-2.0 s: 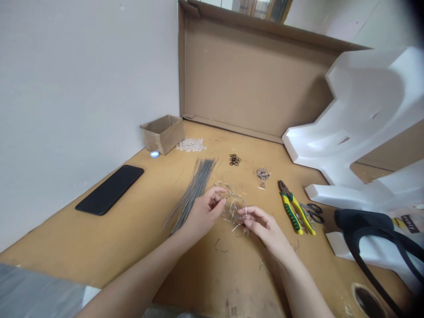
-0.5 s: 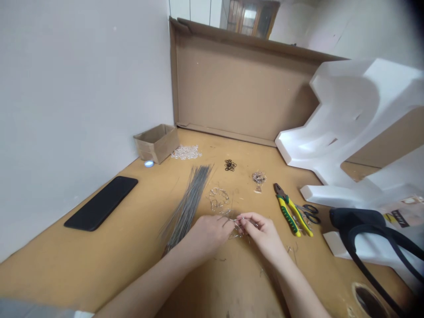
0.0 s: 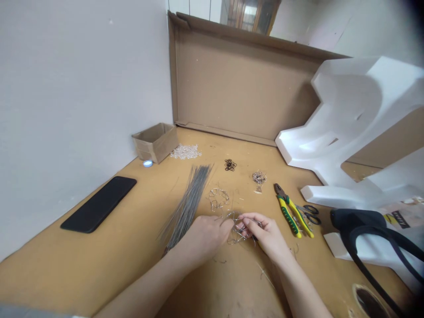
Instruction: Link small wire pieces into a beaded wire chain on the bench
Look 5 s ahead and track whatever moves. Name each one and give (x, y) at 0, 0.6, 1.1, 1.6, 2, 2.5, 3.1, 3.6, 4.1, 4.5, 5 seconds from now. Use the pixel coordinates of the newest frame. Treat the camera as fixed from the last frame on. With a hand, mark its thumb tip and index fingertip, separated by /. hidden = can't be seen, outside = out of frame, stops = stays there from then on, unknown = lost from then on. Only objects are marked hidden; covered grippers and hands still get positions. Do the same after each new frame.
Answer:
bent silver wire chain assembly: (237, 227) (237, 226) (237, 225) (237, 223) (237, 223) (238, 223) (233, 217) (232, 216) (234, 222) (233, 226) (237, 230)
left hand: (227, 228)/(225, 232) (226, 231)/(226, 234) (225, 228)/(226, 232) (229, 228)/(228, 231) (227, 221)/(227, 229) (227, 221)/(233, 212) (229, 216)/(224, 217) (227, 212)/(226, 219) (225, 210)/(227, 216) (229, 216)/(230, 221) (229, 217)/(229, 221)
right hand: (243, 218)/(239, 220) (243, 222)/(236, 211) (245, 220)/(240, 212) (241, 222)/(239, 209) (245, 220)/(241, 207) (250, 213)/(242, 207) (259, 208)/(240, 206) (252, 212)/(242, 209) (244, 221)/(245, 221) (237, 224)/(238, 221) (243, 225)/(239, 215)

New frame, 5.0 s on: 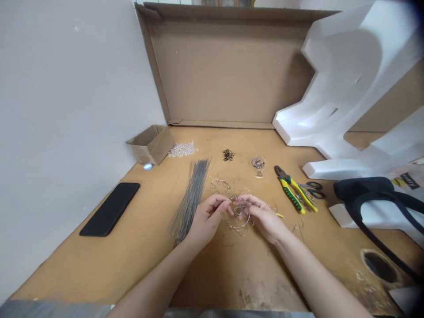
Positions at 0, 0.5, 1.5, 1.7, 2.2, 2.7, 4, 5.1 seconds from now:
bent silver wire chain assembly: (237, 214) (236, 212) (236, 207) (234, 204) (234, 201) (237, 208) (234, 213) (238, 209)
left hand: (228, 203)/(229, 207) (228, 203)/(230, 207) (229, 208)/(232, 208) (227, 204)/(229, 204) (225, 202)/(227, 202) (232, 209)/(235, 210) (228, 209)/(239, 201) (223, 208)/(232, 199)
right hand: (244, 209)/(238, 200) (243, 205)/(238, 200) (239, 209)/(246, 214) (246, 209)/(247, 213) (247, 204)/(243, 198) (239, 221)/(239, 223) (240, 213)/(237, 214) (250, 202)/(246, 201)

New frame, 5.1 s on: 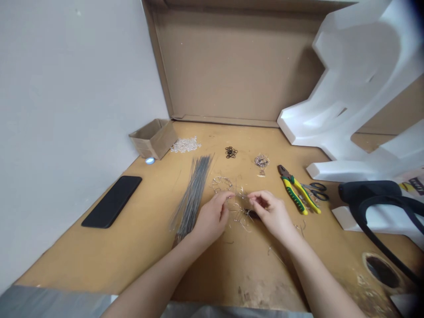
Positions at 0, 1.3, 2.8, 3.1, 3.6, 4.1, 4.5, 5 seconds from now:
left hand: (225, 205)/(235, 197) (234, 218)/(240, 214) (229, 204)/(235, 199) stops
right hand: (253, 200)/(249, 200) (246, 209)/(241, 207) (252, 202)/(247, 202) (244, 212)/(241, 212) (243, 211)/(241, 216) (243, 207)/(244, 212) stops

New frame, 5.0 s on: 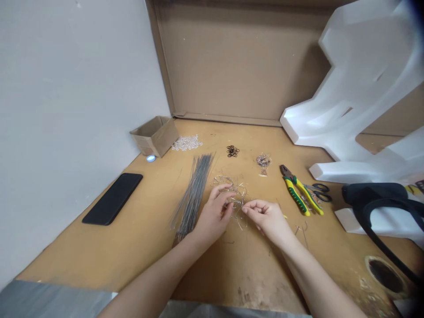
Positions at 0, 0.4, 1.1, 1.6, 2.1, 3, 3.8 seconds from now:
bent silver wire chain assembly: (238, 204) (241, 203) (244, 204) (244, 208) (246, 209) (245, 213) (246, 213)
left hand: (230, 204)/(237, 197) (231, 203)/(237, 204) (233, 207)/(237, 210) (223, 217)/(234, 221) (243, 197)/(245, 192) (237, 202)/(243, 195) (242, 200)/(246, 203)
right hand: (243, 207)/(244, 213) (253, 201)/(253, 206) (257, 201)/(256, 204) (255, 203)/(254, 206) (254, 201)/(253, 206) (250, 203)/(251, 208) (254, 203)/(255, 199)

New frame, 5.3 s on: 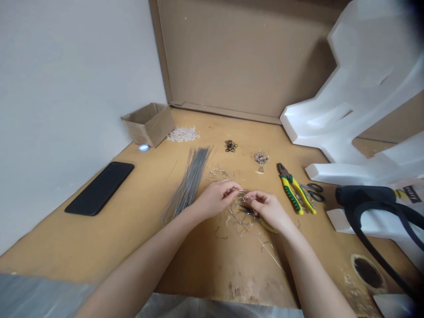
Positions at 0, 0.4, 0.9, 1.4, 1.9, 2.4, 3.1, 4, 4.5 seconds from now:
left hand: (237, 192)/(242, 192) (238, 192)/(242, 192) (238, 192)/(245, 187) (237, 193)/(246, 191) (236, 192)/(244, 192) (237, 192)/(243, 194) (238, 197)/(246, 199) (241, 206)/(238, 214) (242, 199)/(241, 208)

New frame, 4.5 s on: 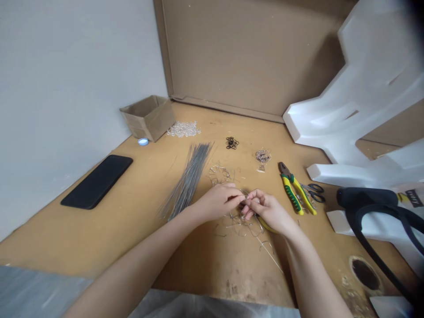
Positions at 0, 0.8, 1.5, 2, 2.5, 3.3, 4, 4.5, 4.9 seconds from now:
left hand: (242, 198)/(241, 207) (238, 195)/(243, 195) (237, 196)/(243, 199) (238, 194)/(245, 197) (239, 197)/(245, 201) (239, 195)/(244, 198) (238, 200)/(239, 206) (238, 201)/(237, 207) (240, 201)/(235, 206)

